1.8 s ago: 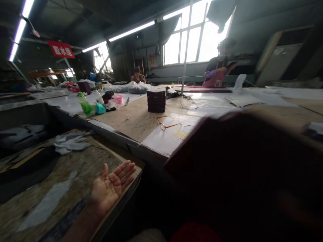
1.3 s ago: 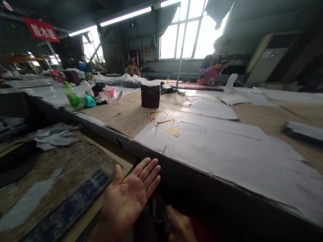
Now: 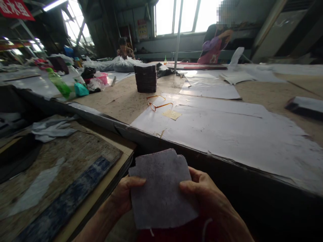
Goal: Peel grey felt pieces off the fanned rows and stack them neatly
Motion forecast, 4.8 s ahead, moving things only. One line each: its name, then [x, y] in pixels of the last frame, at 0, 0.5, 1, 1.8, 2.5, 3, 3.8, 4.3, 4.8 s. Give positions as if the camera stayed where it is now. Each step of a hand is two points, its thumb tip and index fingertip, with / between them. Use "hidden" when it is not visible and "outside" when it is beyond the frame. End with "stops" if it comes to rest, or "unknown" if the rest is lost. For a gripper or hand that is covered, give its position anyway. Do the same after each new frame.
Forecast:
stack of grey felt pieces with maroon backs: [161, 190] hidden hidden [182, 165] [203, 166] [149, 195] [167, 193] [160, 190] [175, 189]
left hand: [147, 181]/[152, 175] [109, 154]/[122, 151] [95, 144]/[112, 139] [152, 178]/[151, 187] [135, 173]/[135, 168] [124, 155]/[142, 153] [159, 193]/[171, 185] [153, 179]/[151, 172] [156, 184]/[156, 177]

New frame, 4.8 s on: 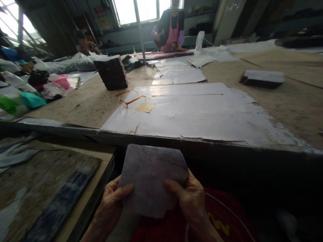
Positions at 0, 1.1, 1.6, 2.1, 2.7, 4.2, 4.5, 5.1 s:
stack of grey felt pieces with maroon backs: [153, 180] hidden hidden [162, 188] [178, 209] [173, 200] [172, 197] [167, 196]
left hand: [132, 182]/[134, 174] [115, 159]/[126, 154] [59, 136]/[106, 118] [123, 182]/[137, 179] [152, 186]/[153, 172] [160, 191]/[162, 184] [163, 196]/[161, 196] [154, 191]/[154, 187]

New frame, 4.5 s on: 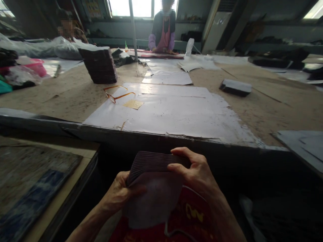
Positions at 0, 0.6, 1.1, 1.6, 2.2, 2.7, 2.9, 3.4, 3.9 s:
stack of grey felt pieces with maroon backs: [154, 188] [149, 188] [151, 183] [150, 177] [159, 181] [163, 178] [165, 180] [168, 177] [172, 166]
left hand: [146, 188]/[144, 188] [137, 184]/[138, 181] [144, 177]/[142, 174] [145, 174]/[143, 169] [147, 171]/[145, 165] [147, 169]/[148, 164] [149, 175]/[148, 165] [151, 176]/[152, 165] [158, 169]/[155, 165]
right hand: [168, 165]/[169, 156] [189, 156]/[179, 158] [173, 175]/[171, 163] [173, 176]/[173, 168] [176, 174]/[173, 166] [179, 175]/[178, 167] [178, 176]/[179, 168] [182, 172]/[183, 163] [189, 170]/[185, 161]

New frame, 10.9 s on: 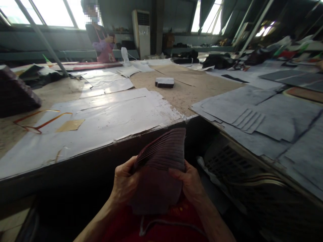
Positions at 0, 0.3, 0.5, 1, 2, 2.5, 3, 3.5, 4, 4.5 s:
stack of grey felt pieces with maroon backs: [158, 175] [153, 179] [158, 175] [140, 153] [124, 102] [123, 105] [123, 100] [122, 99] [122, 100] [122, 102]
left hand: [149, 169]/[145, 161] [150, 171]/[149, 166] [148, 170]/[147, 167] [130, 146]/[133, 143] [117, 96]/[116, 100] [117, 98]/[118, 104] [116, 96]/[117, 99] [115, 93]/[114, 93] [114, 94]/[114, 94] [112, 94]/[110, 95]
right hand: [169, 168]/[170, 158] [171, 171]/[172, 163] [169, 169]/[172, 159] [150, 142]/[151, 135] [130, 96]/[134, 97] [129, 99]/[132, 100] [129, 95]/[131, 97] [131, 94]/[131, 93] [129, 93]/[129, 93] [128, 92]/[131, 93]

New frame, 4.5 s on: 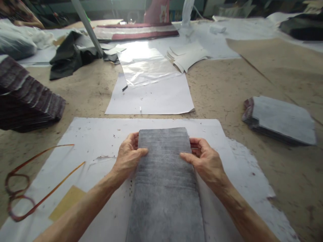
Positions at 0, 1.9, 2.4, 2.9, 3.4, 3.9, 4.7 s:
right hand: [182, 151]/[187, 142] [174, 143]/[178, 137] [179, 139]/[185, 127] [148, 173]/[155, 145] [144, 226]/[142, 182] outside/[133, 230] [156, 212]/[152, 184]

